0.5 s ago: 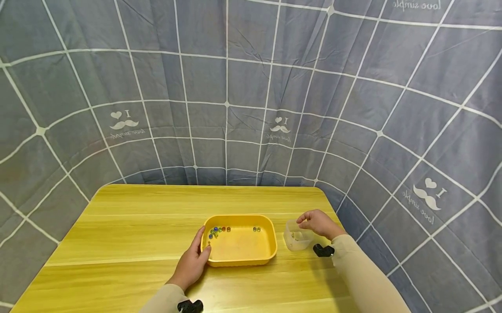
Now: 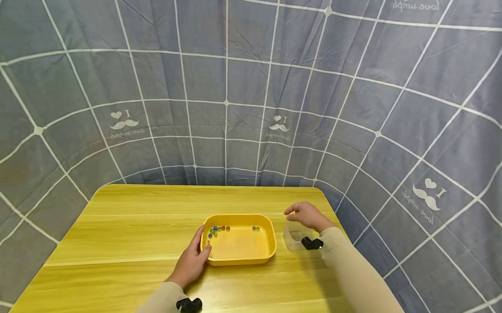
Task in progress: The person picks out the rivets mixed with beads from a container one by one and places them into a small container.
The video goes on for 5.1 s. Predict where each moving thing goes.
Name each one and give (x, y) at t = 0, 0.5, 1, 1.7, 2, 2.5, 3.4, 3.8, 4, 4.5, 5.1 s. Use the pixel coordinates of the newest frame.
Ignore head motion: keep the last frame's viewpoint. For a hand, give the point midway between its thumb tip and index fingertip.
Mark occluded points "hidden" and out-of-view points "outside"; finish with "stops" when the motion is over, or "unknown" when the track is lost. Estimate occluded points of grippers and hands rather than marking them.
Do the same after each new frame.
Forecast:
right hand: (283, 217) (246, 215) (223, 221) (217, 230) (214, 234) (213, 237) (215, 233) (216, 232) (216, 232) (214, 235) (212, 237)

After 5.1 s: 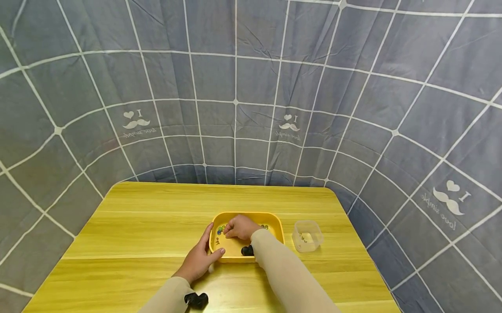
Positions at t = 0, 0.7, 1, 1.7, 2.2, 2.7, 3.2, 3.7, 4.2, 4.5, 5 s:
small metal rivet: (224, 234) (224, 234) (225, 234) (225, 235) (225, 234) (225, 234) (227, 232) (227, 232) (227, 232) (228, 230) (231, 225)
right hand: (222, 238) (222, 238) (222, 238) (222, 238) (222, 238) (222, 238) (224, 236) (225, 235) (224, 234) (226, 231) (228, 226)

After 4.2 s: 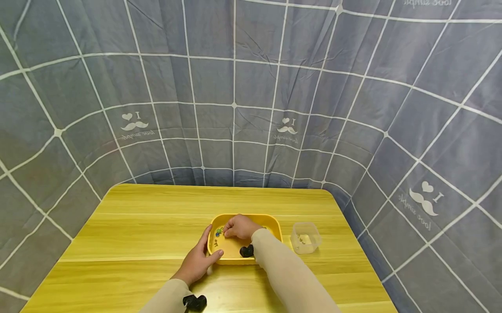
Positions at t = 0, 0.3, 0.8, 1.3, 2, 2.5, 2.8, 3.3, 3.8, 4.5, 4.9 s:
small metal rivet: (224, 235) (225, 233) (228, 228) (233, 223) (245, 212) (256, 211) (265, 213) (281, 215) (295, 214) (306, 221) (309, 222)
right hand: (221, 237) (223, 234) (225, 229) (229, 223) (241, 212) (252, 212) (262, 213) (278, 215) (292, 214) (304, 221) (307, 223)

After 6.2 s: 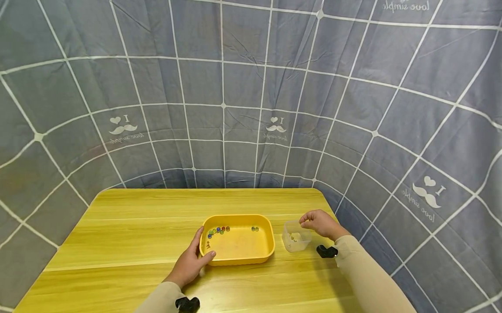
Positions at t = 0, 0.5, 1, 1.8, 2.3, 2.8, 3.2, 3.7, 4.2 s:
small metal rivet: (300, 223) (300, 224) (300, 221) (300, 219) (298, 234) hidden hidden hidden hidden
right hand: (299, 226) (298, 226) (299, 224) (299, 221) (299, 220) (292, 216) (271, 212) (243, 214) (223, 219)

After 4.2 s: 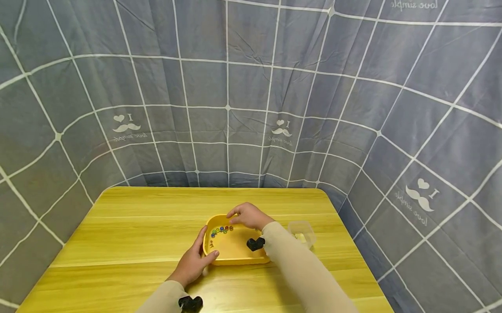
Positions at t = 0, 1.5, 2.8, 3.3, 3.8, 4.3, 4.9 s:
right hand: (224, 222) (205, 247) stops

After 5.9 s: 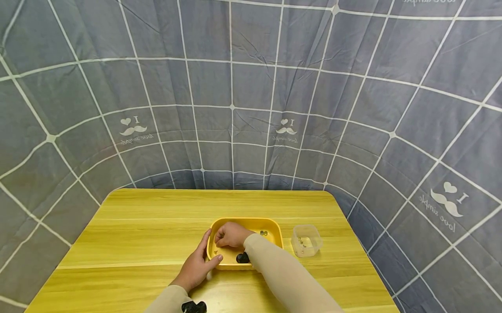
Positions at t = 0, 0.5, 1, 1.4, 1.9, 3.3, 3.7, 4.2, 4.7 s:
small metal rivet: (217, 245) (217, 244) (217, 245) (217, 245) (217, 245) (217, 244) (218, 241) (224, 236) (235, 230)
right hand: (214, 247) (215, 246) (215, 247) (215, 247) (215, 247) (216, 246) (216, 244) (222, 238) (232, 231)

